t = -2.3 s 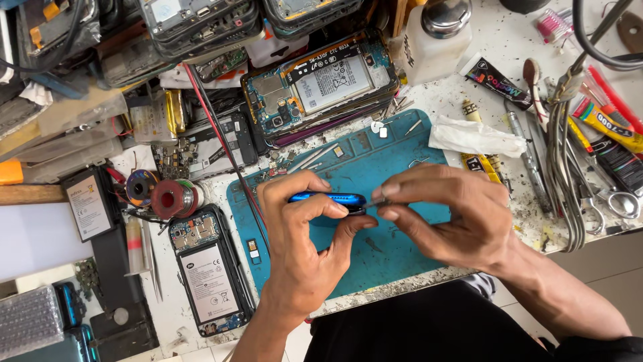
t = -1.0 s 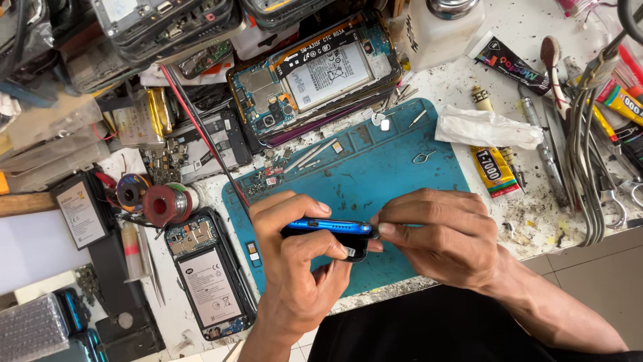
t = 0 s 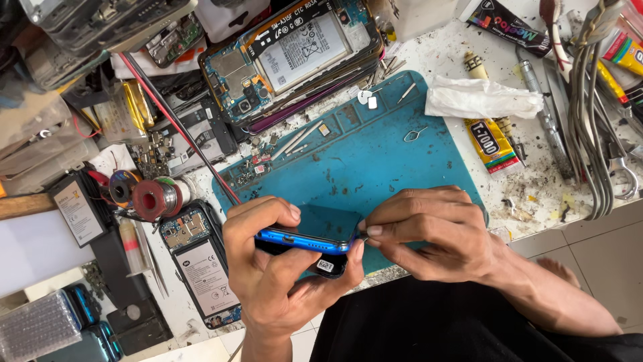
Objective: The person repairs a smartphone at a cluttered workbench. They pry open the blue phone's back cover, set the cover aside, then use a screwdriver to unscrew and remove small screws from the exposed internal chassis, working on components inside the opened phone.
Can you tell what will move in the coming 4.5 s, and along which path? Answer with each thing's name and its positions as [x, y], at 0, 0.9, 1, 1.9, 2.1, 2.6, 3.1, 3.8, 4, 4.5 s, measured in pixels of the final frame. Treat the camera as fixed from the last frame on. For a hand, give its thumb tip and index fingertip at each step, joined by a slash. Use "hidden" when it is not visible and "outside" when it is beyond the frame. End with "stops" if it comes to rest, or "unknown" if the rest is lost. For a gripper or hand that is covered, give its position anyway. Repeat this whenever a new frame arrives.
blue smartphone body: [303, 242] [305, 236] [305, 236] [306, 243] [303, 251] [279, 225] [313, 301] [353, 321] [358, 321] [362, 322]
phone back cover, blue outside and black inside: [313, 260] [313, 260] [313, 260] [307, 272] [302, 279] [317, 245] [347, 295] [369, 289] [370, 287] [368, 282]
flat metal pry blade: [363, 232] [362, 235] [362, 234] [367, 233] [383, 244] [348, 215] [355, 220] [423, 359] [423, 352] [426, 325]
left hand: [357, 242]/[317, 245] [357, 244]/[316, 245] [356, 246]/[315, 247] [349, 256]/[311, 252] [342, 258]/[301, 259] [302, 272]/[293, 222] [366, 348]/[314, 290] [416, 320]/[371, 304] [407, 315]/[369, 305] [379, 311]/[367, 309]
right hand: [379, 238]/[380, 233] [374, 235]/[374, 233] [372, 237]/[374, 233] [378, 247]/[385, 243] [390, 248]/[406, 242] [354, 220]/[362, 213] [354, 226]/[353, 218] [431, 351]/[453, 356] [430, 345]/[449, 352] [431, 335]/[428, 328]

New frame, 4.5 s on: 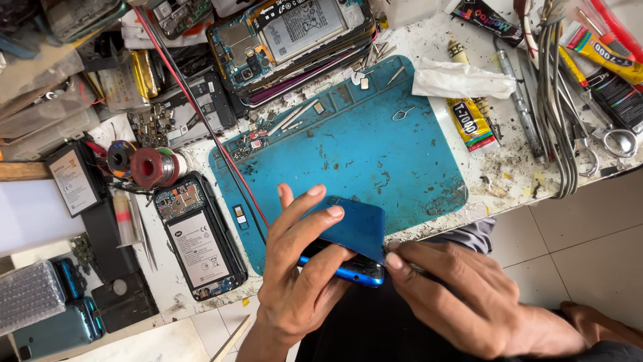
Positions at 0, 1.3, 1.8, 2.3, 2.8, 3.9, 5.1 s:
blue smartphone body: [344, 263] [335, 279] [340, 269] [343, 257] [345, 256] [343, 255] [340, 250]
phone back cover, blue outside and black inside: [350, 228] [345, 235] [350, 222] [354, 212] [357, 207] [355, 207] [352, 209]
flat metal pry blade: [400, 261] [389, 267] [394, 243] [396, 234] [398, 233] [409, 234] hidden
left hand: [359, 258]/[348, 248] [381, 274]/[354, 268] [388, 271]/[365, 252] [387, 265]/[370, 237] [384, 262]/[370, 224] [391, 254]/[376, 227] [385, 235]/[362, 217]
right hand: [405, 276]/[401, 258] [393, 273]/[403, 262] [397, 251]/[396, 237] [394, 240]/[396, 228] [399, 240]/[399, 227] [401, 238]/[395, 223] [430, 205]/[420, 185]

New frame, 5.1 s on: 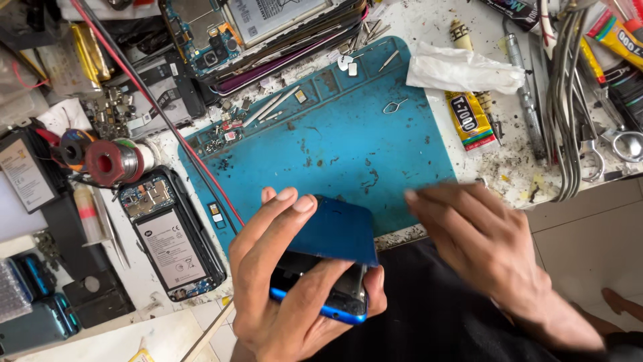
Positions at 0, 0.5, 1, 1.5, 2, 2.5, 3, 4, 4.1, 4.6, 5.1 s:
blue smartphone body: [320, 280] [315, 279] [312, 284] [277, 302] [316, 282] [333, 269] [338, 266] [323, 267] [314, 276] [275, 257] [280, 268]
phone back cover, blue outside and black inside: [334, 231] [329, 228] [335, 241] [293, 251] [349, 243] [372, 236] [375, 235] [382, 214] [348, 242] [330, 173] [314, 194]
left hand: [371, 259]/[344, 243] [375, 259]/[327, 246] [372, 274]/[298, 279] [342, 295]/[251, 296] [392, 297]/[287, 271] [359, 273]/[320, 283] [344, 265]/[321, 285] [380, 289]/[295, 289] [365, 283]/[285, 277] [323, 256]/[243, 250] [341, 265]/[245, 255]
right hand: [421, 211]/[412, 192] [360, 244]/[335, 214] [345, 252]/[312, 205] [327, 253]/[288, 211] [342, 244]/[305, 190] [358, 222]/[317, 198] [351, 217]/[320, 199] [348, 209]/[323, 188] [340, 234]/[319, 197] [343, 195]/[360, 201] [346, 200]/[332, 184]

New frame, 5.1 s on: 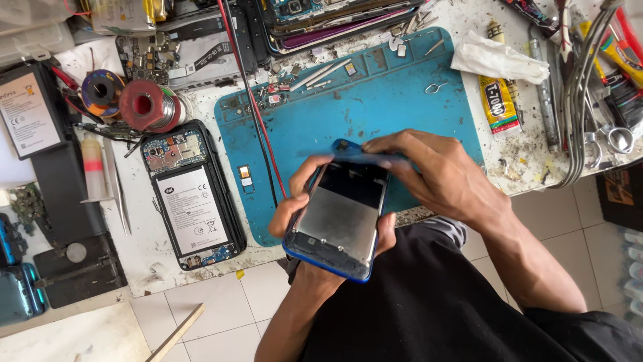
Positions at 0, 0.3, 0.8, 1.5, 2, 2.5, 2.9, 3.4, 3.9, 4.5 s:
blue smartphone body: [339, 213] [328, 216] [319, 207] [306, 203] [314, 211] [313, 209] [341, 213] [388, 224] [352, 202] [361, 184]
phone back cover, blue outside and black inside: [360, 157] [356, 168] [338, 109] [325, 144] [333, 138] [536, 52] [456, 114] [476, 102] [421, 32] [184, 200]
left hand: [396, 216]/[310, 194] [379, 214]/[306, 195] [346, 218]/[287, 183] [330, 196]/[271, 146] [336, 202]/[282, 150] [323, 212]/[287, 147] [362, 219]/[342, 174] [405, 236]/[414, 190] [367, 208]/[348, 154] [374, 189]/[367, 176]
right hand: [390, 165]/[380, 148] [391, 185]/[377, 160] [392, 159]/[410, 155] [383, 167]/[371, 150] [388, 153]/[386, 125] [514, 96]/[505, 78] [512, 118]/[518, 95] [581, 31]/[588, 6] [464, 18]/[450, 9] [185, 171]/[162, 128]

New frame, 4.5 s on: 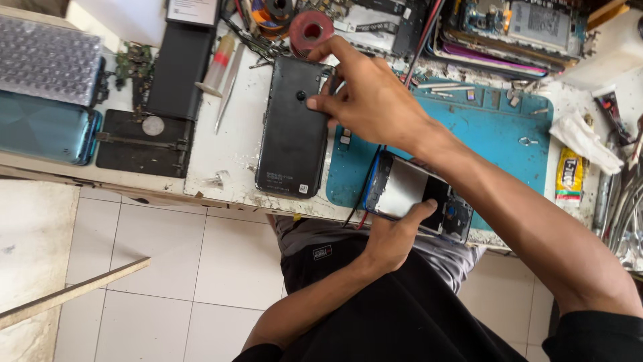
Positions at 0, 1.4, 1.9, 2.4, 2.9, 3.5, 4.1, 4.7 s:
blue smartphone body: [420, 197] [415, 199] [431, 191] [448, 212] [428, 172] [452, 170] [458, 169] [458, 169]
flat metal pry blade: hidden [510, 197] [537, 195] stops
crumpled white tissue: [586, 142] [586, 142] [586, 142] [586, 142] [586, 142] [586, 142] outside outside
cream-handled screwdriver: [593, 126] [593, 126] [593, 126] [593, 126] [593, 126] [593, 126] [593, 126] [579, 155]
left hand: [431, 205]/[428, 192] [422, 208]/[404, 141] [442, 199]/[415, 132] [410, 214]/[417, 216] [410, 183]/[408, 166] [418, 209]/[407, 119] [413, 203]/[408, 130] [414, 203]/[407, 130]
right hand: [310, 103]/[315, 59] [503, 191]/[516, 176] [499, 243]/[518, 175] [477, 176]/[498, 124] [454, 219]/[471, 138] [502, 188]/[510, 143] [618, 141]/[637, 123] [584, 186]/[595, 161]

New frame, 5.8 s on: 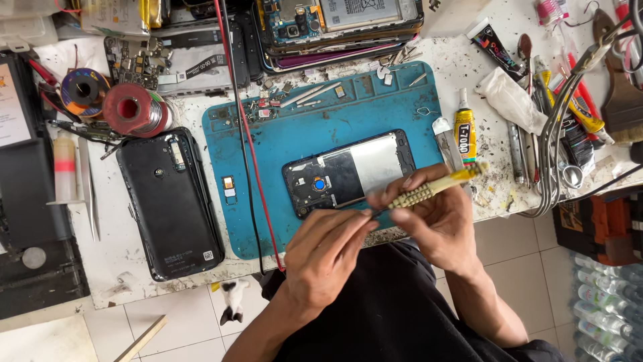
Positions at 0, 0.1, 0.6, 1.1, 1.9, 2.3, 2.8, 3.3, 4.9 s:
cream-handled screwdriver: [427, 190] [427, 195] [496, 141] [437, 93] [397, 84] [387, 71] [454, 128] [539, 119] [460, 130]
left hand: [375, 224]/[366, 209] [369, 226]/[361, 211] [356, 230]/[320, 164] [339, 222]/[303, 155] [336, 219]/[301, 157] [337, 219]/[302, 158] [333, 225]/[299, 155] [323, 217]/[310, 153] [389, 224]/[391, 188]
right hand: [403, 211]/[410, 187] [418, 211]/[409, 190] [470, 145]/[471, 150] [423, 116]/[439, 101] [390, 102]/[403, 90] [385, 86]/[390, 63] [431, 151]/[464, 133] [524, 136]/[523, 121] [432, 146]/[504, 113]

